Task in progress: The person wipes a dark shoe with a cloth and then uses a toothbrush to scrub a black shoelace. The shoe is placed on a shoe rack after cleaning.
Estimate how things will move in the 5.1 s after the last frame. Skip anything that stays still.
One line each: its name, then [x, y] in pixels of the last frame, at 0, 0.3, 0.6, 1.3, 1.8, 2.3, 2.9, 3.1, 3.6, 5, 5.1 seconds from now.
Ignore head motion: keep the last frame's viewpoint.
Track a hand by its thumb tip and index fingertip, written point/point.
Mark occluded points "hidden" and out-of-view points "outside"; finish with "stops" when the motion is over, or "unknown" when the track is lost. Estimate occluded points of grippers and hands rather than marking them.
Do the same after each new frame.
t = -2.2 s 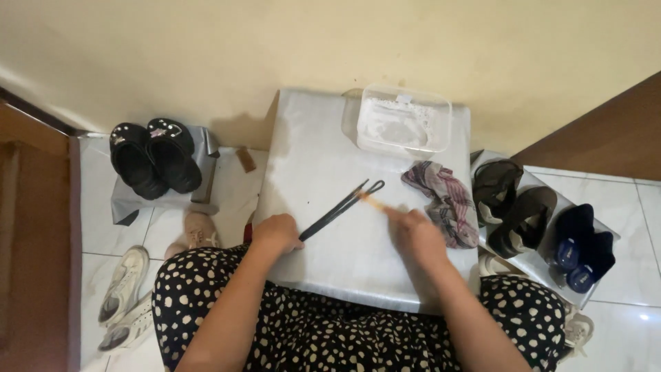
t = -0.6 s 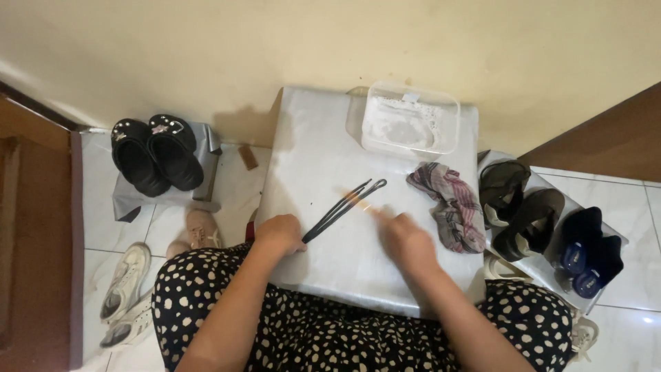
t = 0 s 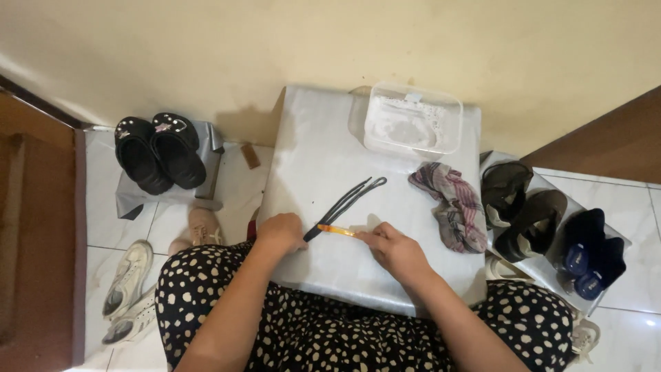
orange toothbrush: [344, 231] [367, 205] [382, 204] [300, 173] [355, 157] [322, 163] [352, 214] [369, 235] [330, 210] [343, 204] [368, 220]
black shoelace: [341, 206] [334, 205] [333, 209] [339, 209] [330, 231] [349, 215] [364, 207] [362, 210] [364, 206] [367, 198] [366, 196]
left hand: [303, 245]/[293, 236] [299, 247]/[290, 241] [330, 255]/[320, 254] [305, 198]/[303, 200] [353, 191]/[338, 165] [321, 191]/[309, 178] [341, 231]/[341, 229] [355, 244]/[358, 236] [327, 229]/[328, 212] [335, 225]/[342, 207] [351, 232]/[359, 218]
right hand: [373, 244]/[366, 239] [389, 230]/[381, 217] [401, 236]/[390, 206] [315, 273]/[315, 261] [336, 268]/[332, 258] [379, 238]/[376, 230] [401, 236]/[407, 215] [391, 237]/[400, 216] [392, 233]/[403, 216] [394, 236]/[392, 227] [394, 236]/[392, 227]

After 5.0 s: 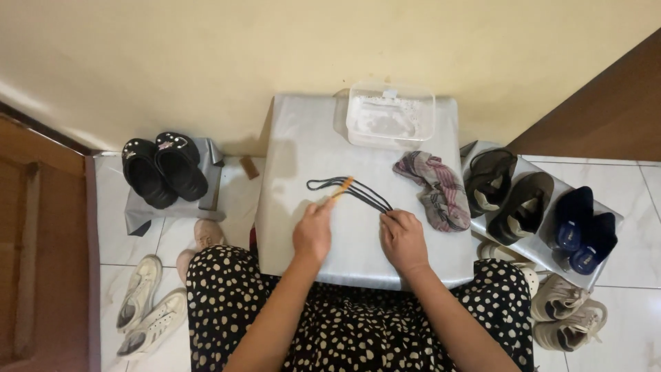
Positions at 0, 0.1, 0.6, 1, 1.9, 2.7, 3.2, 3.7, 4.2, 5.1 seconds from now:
orange toothbrush: [334, 197] [357, 210] [358, 212] [360, 210] [354, 203] [317, 193] [319, 196] [314, 195] [302, 193] [332, 202]
left hand: [327, 217]/[333, 201] [342, 222]/[349, 209] [343, 223]/[354, 212] [340, 225]/[352, 213] [337, 218]/[345, 206] [308, 212]/[315, 198] [312, 217]/[318, 198] [306, 212]/[312, 199] [296, 209]/[301, 194] [320, 216]/[327, 202]

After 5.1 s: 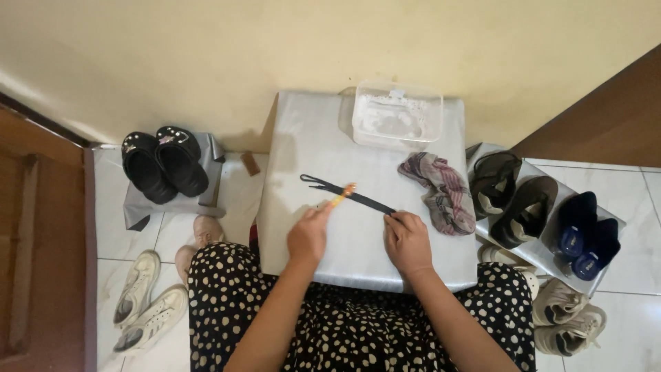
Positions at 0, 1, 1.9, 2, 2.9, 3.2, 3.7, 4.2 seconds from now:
orange toothbrush: [335, 202] [342, 201] [284, 189] [288, 189] [354, 212] [300, 194] [331, 203] [337, 202]
left hand: [322, 216]/[329, 201] [324, 221]/[332, 206] [279, 206]/[282, 195] [284, 208]/[286, 195] [339, 228]/[347, 213] [291, 214]/[297, 199] [322, 220]/[329, 204] [329, 219]/[335, 204]

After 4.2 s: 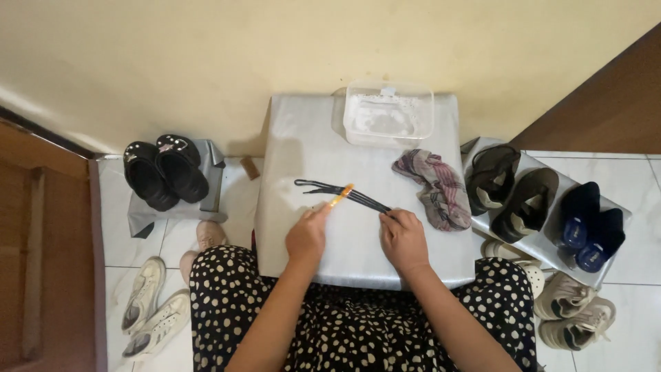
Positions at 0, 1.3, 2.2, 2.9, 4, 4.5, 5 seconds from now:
orange toothbrush: [334, 202] [350, 204] [312, 195] [312, 194] [269, 179] [268, 178] [273, 182]
black shoelace: [347, 193] [348, 191] [346, 194] [346, 193] [349, 194] [369, 202] [345, 198]
left hand: [325, 218]/[331, 204] [335, 221]/[341, 209] [303, 213]/[309, 199] [304, 212]/[309, 199] [262, 202]/[261, 188] [261, 200]/[261, 185] [266, 202]/[267, 188]
right hand: [384, 221]/[380, 216] [385, 221]/[381, 216] [385, 223]/[381, 216] [385, 221]/[381, 216] [394, 216]/[395, 210] [420, 196]/[419, 199] [363, 187]/[358, 177]

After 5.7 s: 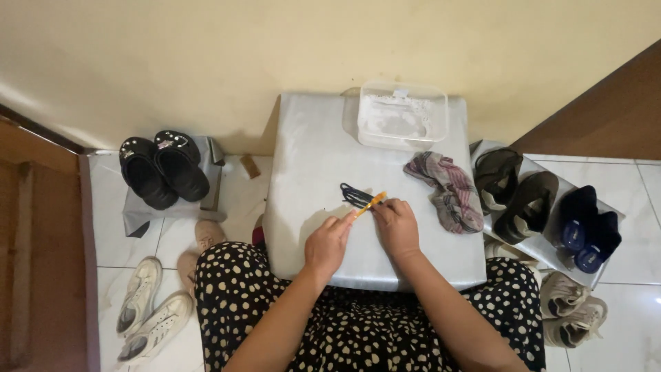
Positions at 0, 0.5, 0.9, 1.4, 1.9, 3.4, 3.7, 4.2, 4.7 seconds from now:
orange toothbrush: [362, 210] [330, 192] [331, 197] [342, 202] [358, 214] [341, 205] [354, 216] [356, 211] [350, 204]
left hand: [349, 227]/[355, 212] [322, 216]/[327, 198] [320, 218]/[328, 200] [329, 222]/[338, 205] [340, 227]/[351, 213] [326, 221]/[333, 206] [335, 230]/[347, 215] [336, 227]/[348, 212] [334, 219]/[344, 204]

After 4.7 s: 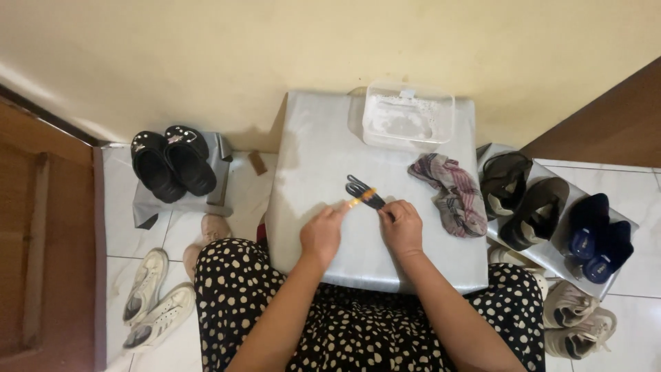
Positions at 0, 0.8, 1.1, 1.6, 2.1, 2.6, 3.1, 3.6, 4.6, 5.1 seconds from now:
orange toothbrush: [352, 204] [350, 202] [327, 189] [335, 194] [342, 198] [348, 200] [329, 193] [252, 153] stops
black shoelace: [368, 194] [365, 197] [365, 197] [365, 195] [366, 196] [366, 195] [368, 201] [389, 224] stops
gray and maroon striped cloth: [454, 189] [454, 189] [454, 189] [454, 189] [454, 189] [454, 189] [454, 189] [443, 171] [295, 175] [292, 253]
left hand: [336, 218]/[346, 204] [333, 216]/[340, 201] [316, 208]/[324, 191] [324, 210]/[332, 197] [329, 215]/[339, 201] [333, 216]/[343, 203] [319, 207]/[322, 195] [244, 177]/[244, 163] stops
right hand: [379, 212]/[384, 213] [378, 212]/[383, 214] [378, 212]/[383, 214] [378, 212]/[383, 214] [378, 212]/[382, 214] [379, 212]/[384, 214] [382, 221]/[387, 221] [450, 208]/[444, 188] [314, 190]/[296, 181] [316, 254]/[305, 252]

